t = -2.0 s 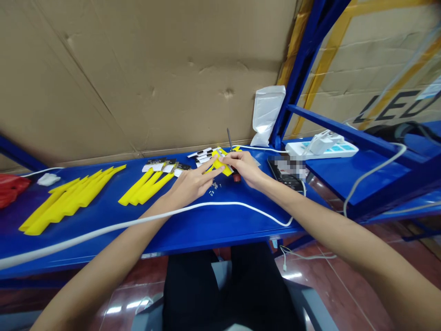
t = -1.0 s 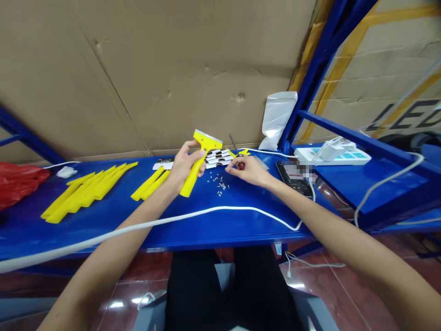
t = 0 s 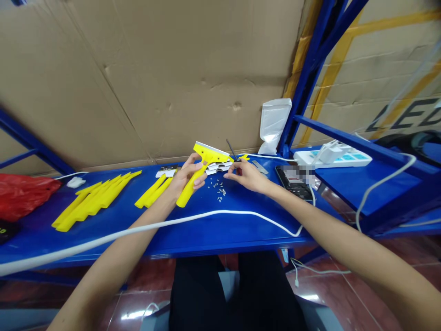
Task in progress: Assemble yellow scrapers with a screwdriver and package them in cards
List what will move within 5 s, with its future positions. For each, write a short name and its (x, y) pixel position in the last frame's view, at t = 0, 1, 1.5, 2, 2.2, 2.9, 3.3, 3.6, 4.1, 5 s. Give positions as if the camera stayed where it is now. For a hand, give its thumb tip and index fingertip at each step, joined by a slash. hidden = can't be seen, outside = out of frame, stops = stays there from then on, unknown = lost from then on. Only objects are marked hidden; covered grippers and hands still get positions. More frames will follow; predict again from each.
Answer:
yellow scraper: (199, 172) (208, 183) (207, 183) (207, 182) (207, 182) (200, 173) (198, 169) (201, 172) (203, 174) (205, 177)
red and black screwdriver: (236, 161) (242, 154) (242, 156) (241, 156) (242, 157) (243, 158) (234, 180) (231, 185) (229, 188) (230, 188)
left hand: (205, 166)/(201, 157) (219, 174)/(216, 165) (219, 173)/(216, 165) (218, 171)/(214, 164) (218, 172)/(215, 164) (207, 163)/(202, 155) (203, 161)/(199, 151) (206, 164)/(204, 152) (210, 167)/(208, 157) (213, 169)/(211, 158)
right hand: (223, 175)/(229, 177) (223, 168)/(230, 170) (223, 168)/(230, 172) (227, 169)/(229, 170) (226, 169)/(230, 170) (230, 166)/(229, 167) (222, 191)/(222, 188) (221, 196)/(220, 193) (222, 198)/(220, 199) (225, 201)/(223, 202)

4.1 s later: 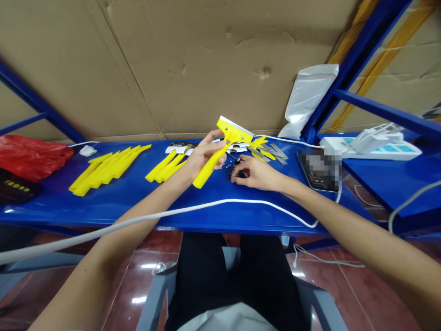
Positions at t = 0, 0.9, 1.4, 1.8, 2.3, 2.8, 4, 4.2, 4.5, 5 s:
left hand: (227, 144)/(224, 133) (230, 147)/(228, 134) (230, 147)/(228, 135) (231, 146)/(228, 137) (232, 147)/(229, 138) (233, 148)/(229, 139) stops
right hand: (235, 180)/(231, 180) (237, 182)/(235, 183) (236, 181)/(234, 182) (236, 177)/(232, 175) (237, 177)/(233, 175) (239, 176)/(235, 173) (241, 175)/(240, 174) stops

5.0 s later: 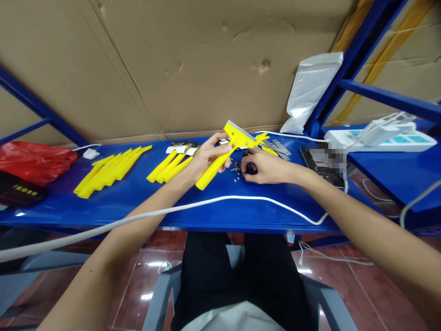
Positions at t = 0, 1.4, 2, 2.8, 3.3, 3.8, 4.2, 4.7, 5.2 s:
yellow scraper: (223, 155) (222, 155) (219, 152) (224, 159) (222, 164) (223, 167) (223, 168) (223, 168) (222, 161)
red and black screwdriver: (251, 167) (256, 160) (281, 114) (278, 117) (262, 128) (260, 131) (261, 130) (263, 138) (268, 137)
left hand: (234, 148)/(230, 138) (233, 147)/(229, 137) (228, 144)/(224, 136) (234, 151)/(231, 143) (239, 154)/(236, 146) (243, 158)/(239, 151) (242, 157)/(239, 150) (242, 158)/(238, 150) (235, 149)/(232, 140)
right hand: (245, 175)/(244, 173) (247, 168)/(246, 168) (258, 133)/(257, 133) (255, 134)/(252, 135) (246, 146)/(245, 148) (245, 148)/(244, 150) (243, 148)/(243, 148) (238, 147)/(246, 146) (247, 140)/(252, 135)

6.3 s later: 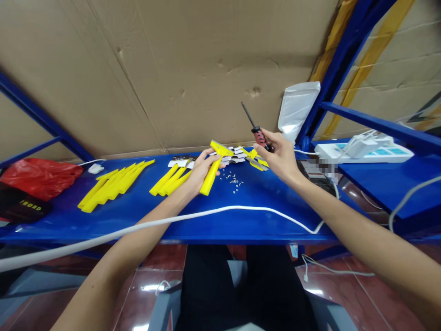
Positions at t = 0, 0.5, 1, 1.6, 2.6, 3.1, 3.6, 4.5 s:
red and black screwdriver: (258, 133) (276, 138) (272, 140) (271, 140) (271, 141) (270, 141) (270, 141) (265, 138)
right hand: (255, 146)/(257, 131) (268, 132)/(276, 127) (265, 133)/(278, 131) (263, 135)/(276, 130) (261, 138)/(276, 131) (261, 139)/(276, 131) (260, 138)/(276, 132) (257, 142)/(271, 121)

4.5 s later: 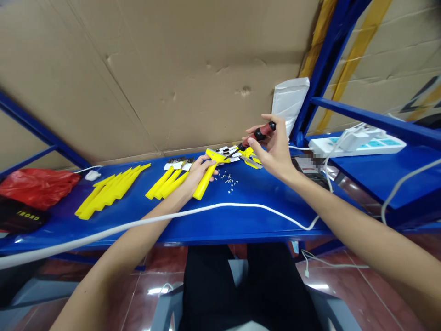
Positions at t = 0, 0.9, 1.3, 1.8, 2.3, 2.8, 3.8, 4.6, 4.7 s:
red and black screwdriver: (255, 137) (242, 131) (250, 135) (241, 137) (254, 139) (256, 139) (252, 137) (256, 137) (257, 138)
right hand: (247, 141)/(260, 120) (233, 144)/(243, 109) (239, 150)/(256, 113) (233, 150)/(246, 114) (237, 151)/(266, 116) (239, 148)/(268, 116) (242, 149)/(265, 116) (244, 149)/(266, 118) (246, 147)/(266, 119)

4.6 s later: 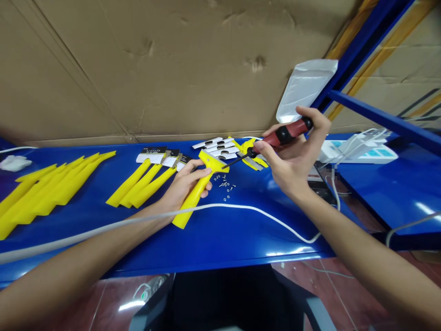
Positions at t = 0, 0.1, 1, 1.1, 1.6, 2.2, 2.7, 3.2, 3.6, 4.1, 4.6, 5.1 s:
red and black screwdriver: (278, 138) (278, 139) (273, 136) (274, 136) (272, 138) (270, 139) (269, 138) (267, 139) (268, 141) (267, 140) (267, 139) (264, 137)
right hand: (256, 151)/(299, 111) (260, 149)/(299, 112) (257, 146)/(295, 112) (252, 149)/(291, 113) (250, 155)/(291, 113) (255, 155)/(294, 109) (253, 155)/(292, 112) (252, 161)/(293, 111) (249, 162)/(292, 112) (247, 165)/(295, 111) (245, 163)/(295, 109) (249, 161)/(293, 110)

